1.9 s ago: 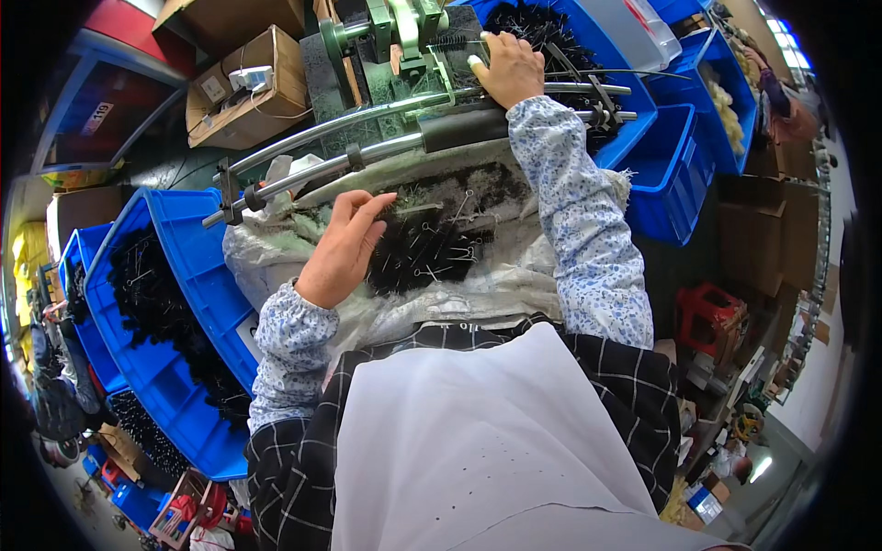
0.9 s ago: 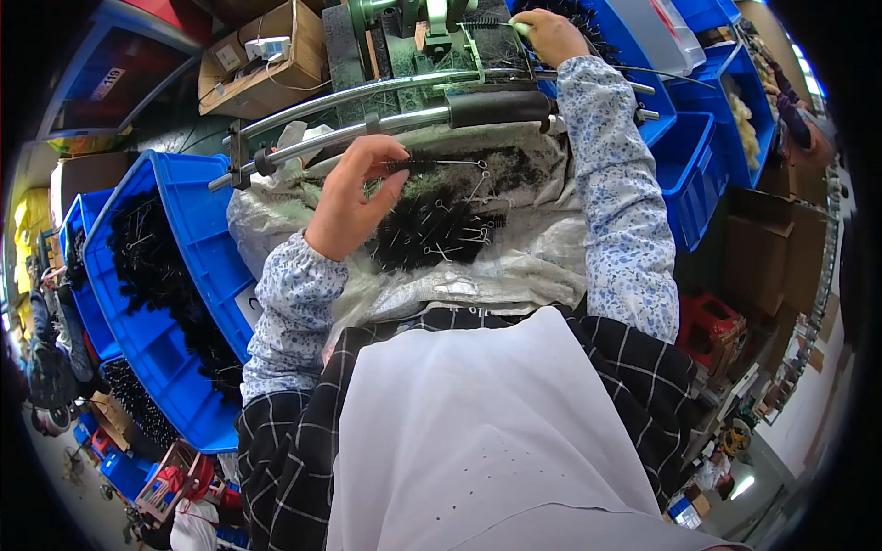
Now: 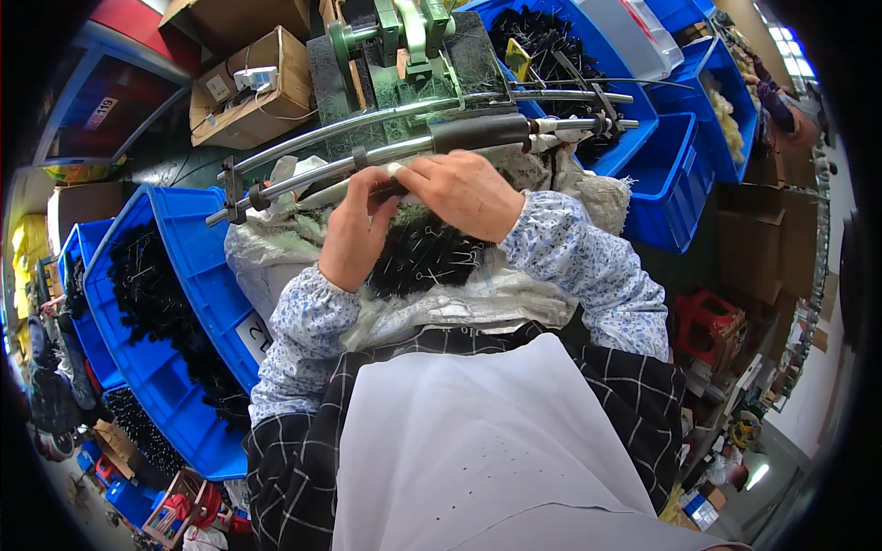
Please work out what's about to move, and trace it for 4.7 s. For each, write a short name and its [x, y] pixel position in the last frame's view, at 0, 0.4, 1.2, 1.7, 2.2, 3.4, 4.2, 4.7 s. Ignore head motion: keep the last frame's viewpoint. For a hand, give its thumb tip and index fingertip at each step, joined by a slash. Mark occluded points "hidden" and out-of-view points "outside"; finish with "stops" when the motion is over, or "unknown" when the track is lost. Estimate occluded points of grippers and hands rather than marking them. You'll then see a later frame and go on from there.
sliding machine carriage with black grip: [481, 132] [481, 132] [476, 135] [410, 146] [482, 133] [482, 133] [407, 147] [484, 133]
black wire-handled brush: [391, 187] [471, 62] [467, 43] [419, 55] [473, 45] hidden hidden hidden
black wire-handled brush: hidden hidden [389, 221] [396, 205] [413, 179] [462, 56] [419, 57] [481, 45]
black wire-handled brush: hidden hidden hidden hidden hidden [376, 250] [368, 208] [397, 170]
left hand: [391, 204]/[380, 175] [382, 251]/[404, 227] [390, 234]/[391, 199] [387, 221]/[386, 186] [384, 198]/[377, 178] [380, 261]/[365, 234] [368, 219]/[361, 194] [369, 197]/[362, 170]
right hand: [420, 191]/[415, 180] [488, 67]/[477, 54] [477, 61]/[484, 38] [431, 69]/[433, 52] [500, 47]/[494, 40] [472, 59]/[465, 44] [429, 67]/[432, 54] [507, 45]/[500, 38]

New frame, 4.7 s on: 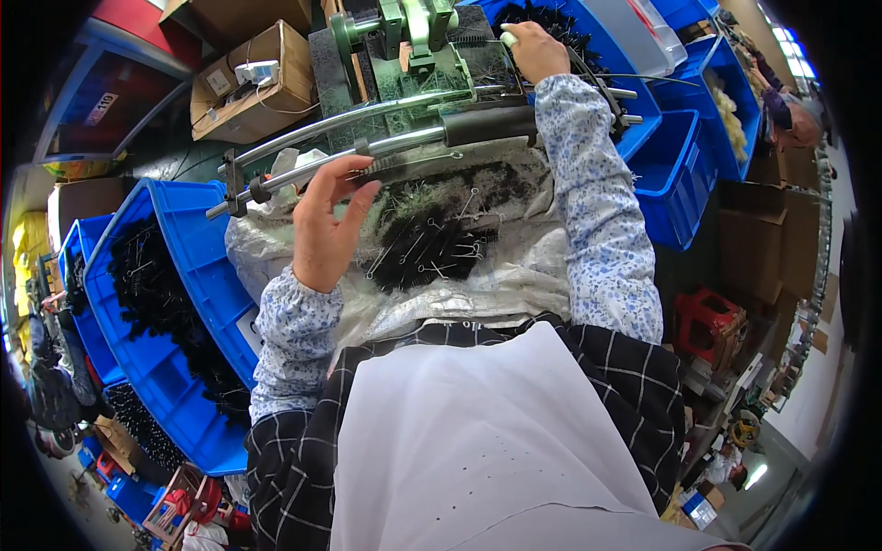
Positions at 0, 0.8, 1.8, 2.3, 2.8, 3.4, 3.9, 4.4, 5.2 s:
sliding machine carriage with black grip: [492, 124] [492, 124] [492, 124] [446, 132] [488, 125] [488, 125] [488, 125] [488, 125] [453, 130]
black wire-handled brush: [400, 163] [472, 47] [463, 42] [437, 45] [513, 27] hidden hidden hidden hidden
black wire-handled brush: hidden hidden hidden hidden [388, 220] [406, 184] [461, 48] [461, 33] [443, 45]
left hand: [371, 189]/[364, 162] [393, 252]/[380, 227] [391, 248]/[389, 225] [377, 243]/[378, 222] [363, 232]/[366, 215] [407, 211]/[418, 184] [375, 233]/[371, 205] [378, 224]/[384, 204] [328, 212]/[319, 196]
right hand: [510, 38]/[503, 32] [485, 59]/[473, 45] [483, 59]/[485, 39] [460, 61]/[462, 41] [545, 28]/[538, 20] [417, 209]/[390, 176] [481, 48]/[467, 38] [481, 51]/[483, 31] [466, 59]/[467, 38]

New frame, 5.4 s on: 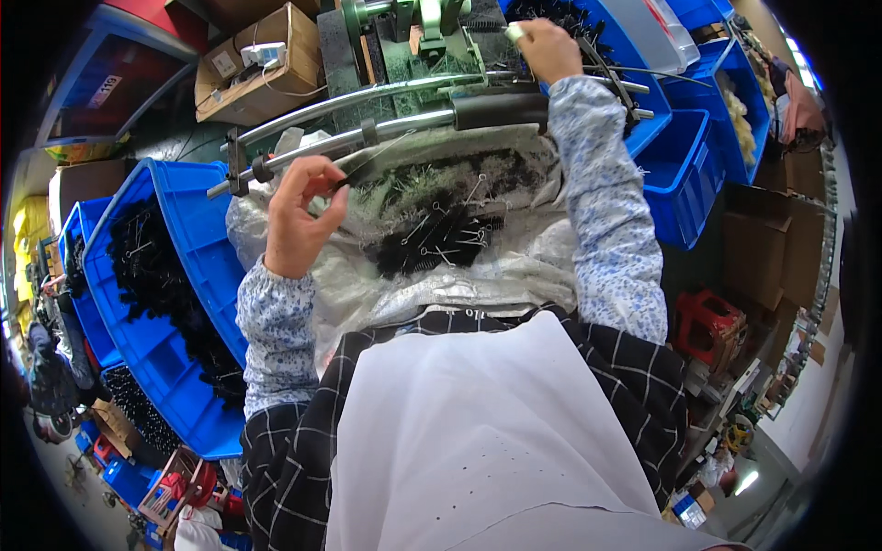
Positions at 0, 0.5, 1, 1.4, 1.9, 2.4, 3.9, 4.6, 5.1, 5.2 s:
black wire-handled brush: [365, 168] [469, 142] [437, 151] [483, 32] [479, 32] [476, 32] hidden hidden hidden hidden
black wire-handled brush: hidden hidden hidden hidden [437, 211] [430, 203] [452, 172] [482, 34] [473, 27] [472, 26]
black wire-handled brush: hidden hidden hidden hidden hidden hidden hidden hidden [446, 189] [430, 180]
left hand: [347, 190]/[340, 171] [441, 174]/[446, 156] [425, 158]/[412, 131] [444, 236]/[455, 206] [441, 222]/[445, 196] [433, 218]/[436, 189] [419, 185]/[423, 159] [455, 206]/[435, 182] [448, 199]/[443, 170] [436, 192]/[433, 163]
right hand: [520, 32]/[522, 23] [538, 94]/[528, 66] [464, 153]/[451, 130] [502, 40]/[497, 29] [497, 39]/[490, 27] [490, 35]/[485, 23] [560, 18]/[559, 18] [503, 39]/[493, 28] [485, 34]/[481, 20] [493, 37]/[493, 18]

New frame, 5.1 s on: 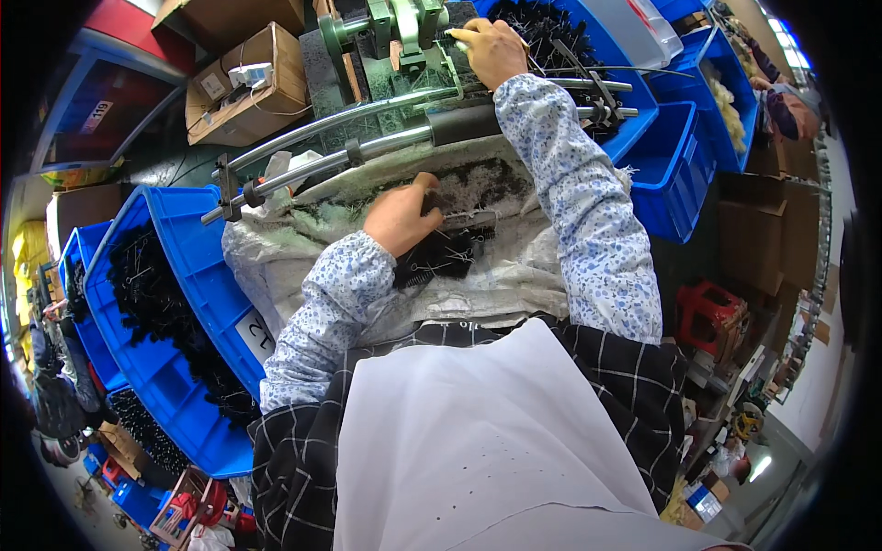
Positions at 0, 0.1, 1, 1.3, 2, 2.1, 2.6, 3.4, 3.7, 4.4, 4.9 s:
sliding machine carriage with black grip: [478, 124] [478, 124] [471, 122] [481, 122] [481, 122] [481, 122] [481, 122] [433, 131] [479, 122] stops
black wire-handled brush: [445, 39] [444, 37] [460, 40] [476, 35] hidden hidden hidden hidden hidden hidden hidden
black wire-handled brush: [431, 202] [415, 195] [370, 174] [418, 174] [459, 44] [455, 43] [448, 36] [426, 44] [472, 36] hidden hidden
black wire-handled brush: hidden hidden hidden hidden hidden hidden hidden [371, 203] [379, 171] [463, 61] [453, 45]
left hand: [434, 212]/[427, 184] [422, 207]/[417, 179] [354, 194]/[347, 168] [398, 190]/[399, 165] [435, 244]/[427, 205] [437, 247]/[432, 212] [426, 236]/[416, 218] [378, 200]/[367, 181] [368, 182]/[364, 157] [424, 203]/[424, 169] [410, 226]/[419, 203]
right hand: [458, 44]/[453, 30] [465, 47]/[465, 27] [473, 50]/[475, 36] [510, 32]/[511, 29] [481, 49]/[471, 38] [475, 47]/[466, 35] [469, 45]/[461, 28] [448, 56]/[450, 38] [493, 32]/[496, 26] [475, 70]/[470, 61] [474, 47]/[466, 36]

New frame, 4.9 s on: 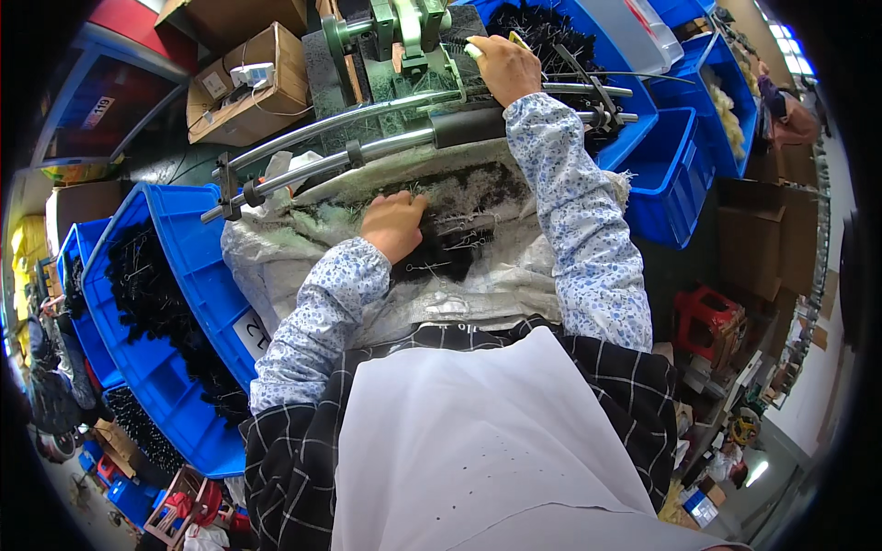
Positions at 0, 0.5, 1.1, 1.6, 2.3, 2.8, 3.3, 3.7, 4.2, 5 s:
sliding machine carriage with black grip: [481, 127] [481, 127] [402, 141] [479, 126] [479, 126] [479, 126] [467, 129] [406, 139] [484, 125] [484, 125]
black wire-handled brush: [458, 48] [449, 41] [411, 50] [477, 40] hidden hidden hidden hidden hidden hidden
black wire-handled brush: hidden [412, 198] [395, 191] [392, 174] [459, 63] [451, 45] [455, 42] [413, 50] [475, 40] hidden
black wire-handled brush: hidden hidden hidden hidden hidden hidden [383, 240] [390, 247] [386, 237] [466, 53]
left hand: [410, 228]/[419, 205] [410, 211]/[416, 183] [394, 205]/[395, 178] [379, 194]/[375, 172] [394, 224]/[393, 184] [401, 271]/[402, 254] [388, 255]/[387, 237] [386, 250]/[396, 237] [366, 223]/[370, 210] [400, 284]/[410, 260]
right hand: [478, 51]/[470, 40] [470, 47]/[462, 31] [429, 61]/[432, 43] [495, 40]/[494, 35] [470, 79]/[466, 64] [469, 50]/[460, 39] [474, 58]/[477, 37] [430, 60]/[433, 45] [507, 38]/[500, 32] [483, 58]/[474, 45]

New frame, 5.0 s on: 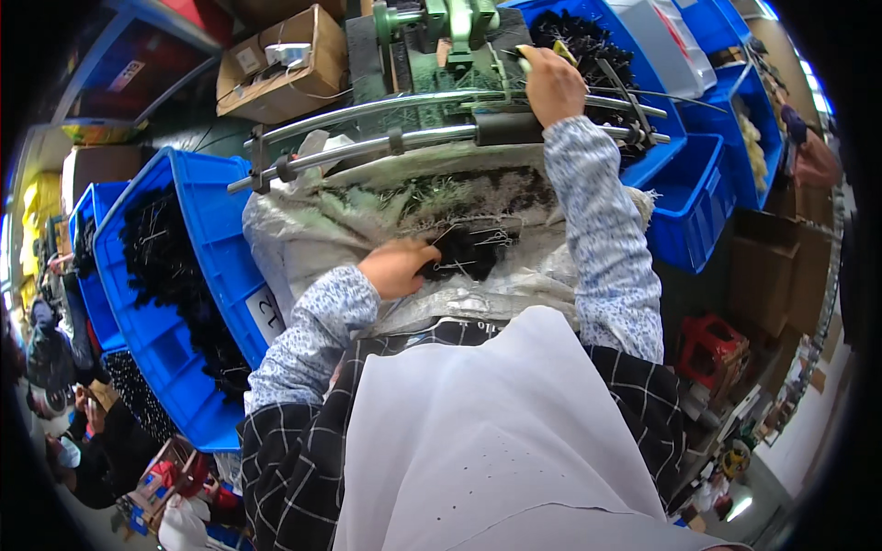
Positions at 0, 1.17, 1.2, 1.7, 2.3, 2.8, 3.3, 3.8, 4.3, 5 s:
sliding machine carriage with black grip: [522, 129] [492, 131] [484, 132] [518, 129] [518, 129] [518, 129] [518, 129] [518, 129] [448, 133] [526, 129]
black wire-handled brush: [513, 56] [490, 45] [483, 45] [509, 48] hidden hidden hidden hidden hidden hidden
black wire-handled brush: hidden [420, 207] [419, 205] [414, 193] [461, 173] [520, 55] [500, 49] [511, 48] [460, 48] [592, 52]
black wire-handled brush: hidden hidden hidden hidden hidden hidden hidden [442, 252] [422, 244] [405, 225]
left hand: [421, 276]/[435, 254] [415, 224]/[424, 193] [414, 222]/[424, 191] [407, 211]/[417, 181] [461, 191]/[467, 164] [433, 274]/[446, 231] [451, 273]/[462, 249] [442, 263]/[444, 250] [425, 255]/[428, 243] [392, 208]/[398, 205]
right hand: [528, 64]/[521, 50] [510, 62]/[515, 41] [503, 63]/[507, 42] [519, 62]/[522, 40] [601, 64]/[599, 46] [537, 69]/[530, 53] [519, 56]/[510, 42] [527, 63]/[535, 42] [475, 57]/[479, 51] [603, 43]/[600, 40]

